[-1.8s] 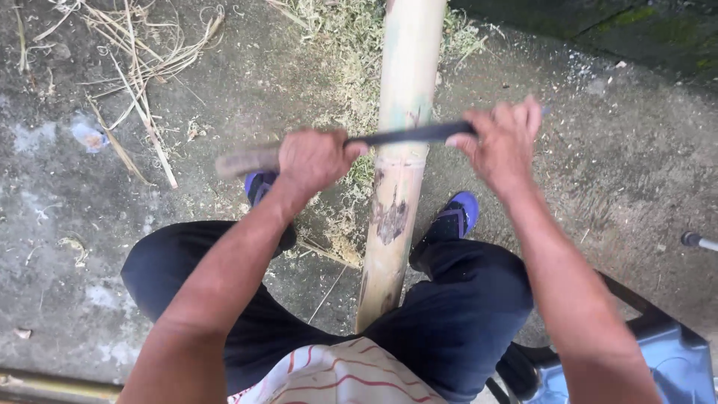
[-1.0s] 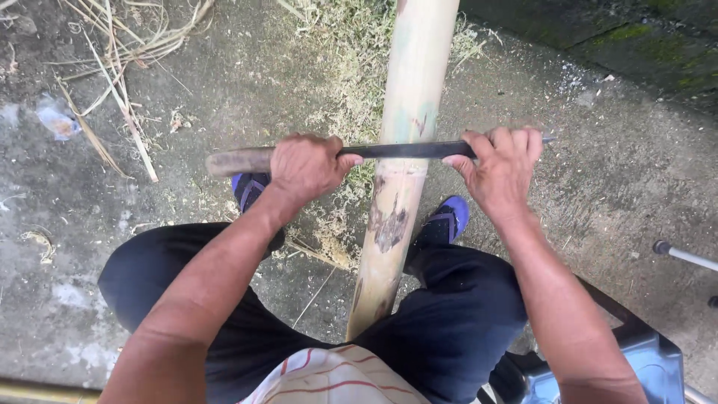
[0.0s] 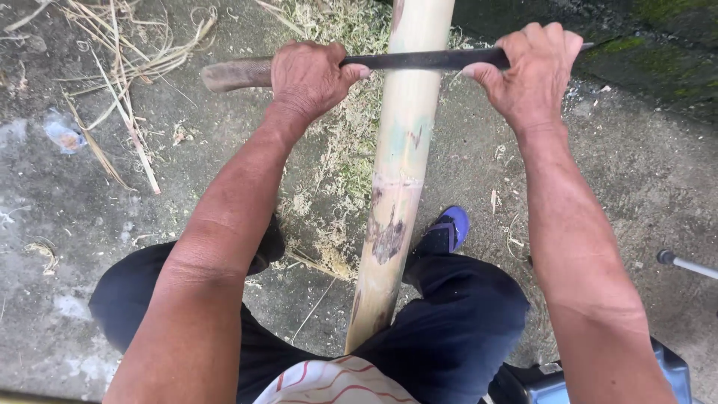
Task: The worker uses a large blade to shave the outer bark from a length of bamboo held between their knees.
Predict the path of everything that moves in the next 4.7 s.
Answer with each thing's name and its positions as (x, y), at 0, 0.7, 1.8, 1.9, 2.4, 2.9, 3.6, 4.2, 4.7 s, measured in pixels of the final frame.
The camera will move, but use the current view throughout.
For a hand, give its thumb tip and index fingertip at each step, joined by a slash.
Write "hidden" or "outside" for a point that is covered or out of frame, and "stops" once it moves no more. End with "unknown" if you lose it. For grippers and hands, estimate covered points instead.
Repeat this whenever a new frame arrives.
machete with wooden handle: (398, 61) (403, 21) (395, 116) (388, 153) (385, 162) (391, 141) (398, 124) (396, 131) (399, 145)
left hand: (371, 75)/(334, 76) (371, 37)/(335, 48) (356, 127)/(328, 140) (350, 158)/(324, 169) (353, 160)/(326, 165) (359, 148)/(326, 151) (373, 131)/(336, 140) (368, 139)/(336, 141) (362, 159)/(333, 166)
right hand: (471, 84)/(502, 68) (471, 38)/(498, 23) (446, 121)/(480, 121) (445, 168)/(476, 169) (436, 164)/(466, 158) (446, 154)/(477, 142) (455, 136)/(493, 138) (450, 146)/(484, 136) (453, 152)/(481, 144)

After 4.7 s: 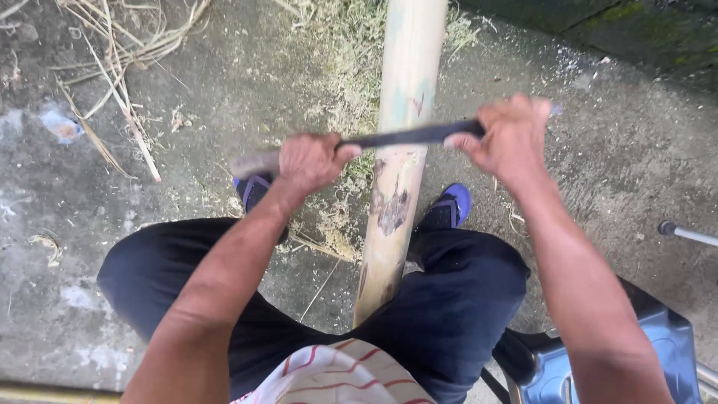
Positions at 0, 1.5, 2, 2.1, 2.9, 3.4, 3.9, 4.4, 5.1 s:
machete with wooden handle: (395, 138) (391, 133) (384, 179) (384, 175) (387, 135) (388, 143) (402, 116) (398, 160) (415, 153)
left hand: (358, 153)/(329, 161) (376, 137)/(336, 154) (323, 196)/(318, 181) (320, 181)/(317, 171) (325, 132)/(314, 133) (324, 141)/(319, 134) (328, 118)/(325, 117) (327, 154)/(323, 150) (348, 159)/(344, 152)
right hand: (449, 144)/(478, 135) (455, 145)/(474, 137) (474, 166)/(466, 148) (467, 179)/(462, 155) (480, 133)/(473, 127) (491, 131)/(480, 123) (500, 107)/(489, 95) (495, 142)/(485, 133) (502, 119)/(503, 126)

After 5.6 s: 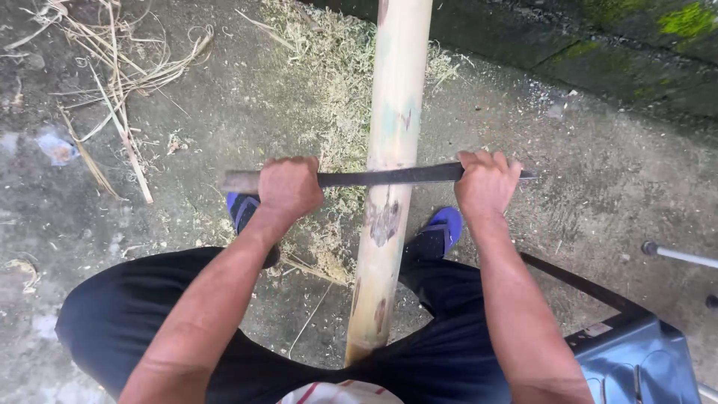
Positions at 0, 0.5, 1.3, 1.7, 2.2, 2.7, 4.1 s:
machete with wooden handle: (379, 177) (389, 153) (378, 143) (379, 144) (380, 145) (371, 204) (387, 137)
left hand: (311, 179)/(307, 175) (332, 178)/(326, 159) (353, 156)/(319, 165) (353, 160)/(315, 170) (349, 163)/(315, 171) (337, 213)/(314, 210) (347, 159)/(315, 177)
right hand: (471, 165)/(461, 156) (470, 147)/(468, 132) (443, 152)/(457, 149) (443, 154)/(458, 151) (442, 159)/(460, 147) (431, 215)/(447, 198) (441, 148)/(457, 136)

